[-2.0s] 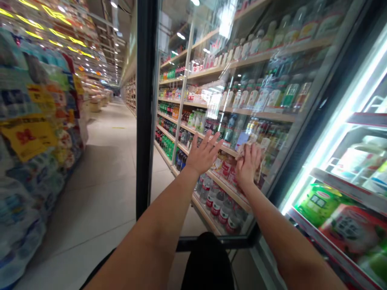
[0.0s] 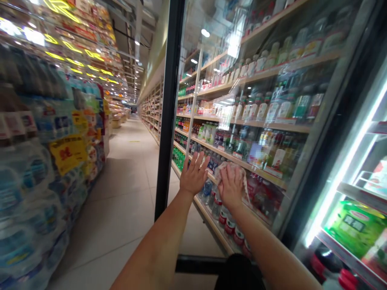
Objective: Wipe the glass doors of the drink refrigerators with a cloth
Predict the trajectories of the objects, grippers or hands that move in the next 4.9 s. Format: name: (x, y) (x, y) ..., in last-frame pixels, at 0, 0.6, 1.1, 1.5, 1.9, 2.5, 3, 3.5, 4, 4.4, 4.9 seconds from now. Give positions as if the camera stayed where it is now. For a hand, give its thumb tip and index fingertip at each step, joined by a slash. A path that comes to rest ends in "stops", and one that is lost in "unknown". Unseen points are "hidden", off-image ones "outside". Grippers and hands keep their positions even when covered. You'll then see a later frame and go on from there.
pale patterned cleaning cloth: (232, 177) (256, 161) (253, 167) (239, 186) (241, 178) (257, 165) (249, 173) (238, 177) (248, 159) (246, 160) (240, 170)
right hand: (222, 184)/(220, 170) (244, 165)/(246, 151) (241, 174)/(244, 159) (227, 189)/(222, 175) (230, 182)/(225, 167) (239, 169)/(244, 152) (237, 178)/(236, 163) (228, 180)/(223, 166) (234, 166)/(235, 149) (232, 166)/(232, 149) (226, 176)/(223, 160)

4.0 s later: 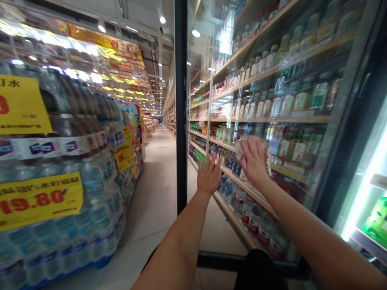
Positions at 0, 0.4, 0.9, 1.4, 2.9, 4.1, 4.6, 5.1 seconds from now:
pale patterned cleaning cloth: (253, 151) (252, 153) (246, 161) (247, 164) (242, 164) (225, 170) (225, 166) (209, 125)
left hand: (219, 170)/(221, 157) (220, 170)/(222, 157) (213, 165)/(184, 150) (218, 173)/(181, 152) (215, 153)/(215, 139) (237, 196)/(242, 179) (231, 174)/(239, 164) (215, 130)/(225, 122)
right hand: (242, 158)/(241, 144) (240, 159)/(238, 144) (235, 167)/(230, 154) (235, 169)/(230, 155) (232, 168)/(227, 155) (227, 175)/(223, 167) (260, 167)/(266, 154) (259, 167)/(266, 154)

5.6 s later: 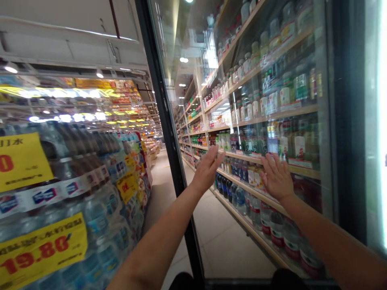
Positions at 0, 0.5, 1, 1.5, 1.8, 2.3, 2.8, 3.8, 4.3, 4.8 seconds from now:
pale patterned cleaning cloth: (211, 160) (217, 165) (216, 167) (194, 148) (217, 178) (222, 202) (215, 208) (197, 150) (199, 153) (195, 141)
left hand: (213, 162)/(225, 152) (229, 176)/(233, 162) (227, 176)/(231, 162) (202, 153)/(201, 138) (220, 185)/(231, 176) (224, 209)/(236, 202) (219, 214)/(229, 203) (208, 158)/(212, 143) (210, 162)/(214, 148) (206, 147)/(204, 132)
right hand: (260, 172)/(262, 158) (260, 172)/(262, 158) (256, 165)/(258, 149) (246, 156)/(248, 139) (246, 156)/(249, 139) stops

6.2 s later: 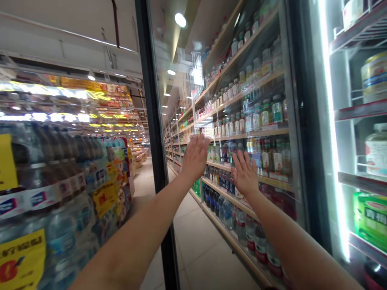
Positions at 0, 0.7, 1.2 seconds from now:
pale patterned cleaning cloth: (197, 148) (205, 142) (240, 166)
left hand: (203, 154)/(210, 141) (214, 147)/(221, 136) (251, 176)/(256, 162)
right hand: (233, 168)/(233, 154) (236, 172)/(235, 157) (248, 189)/(244, 176)

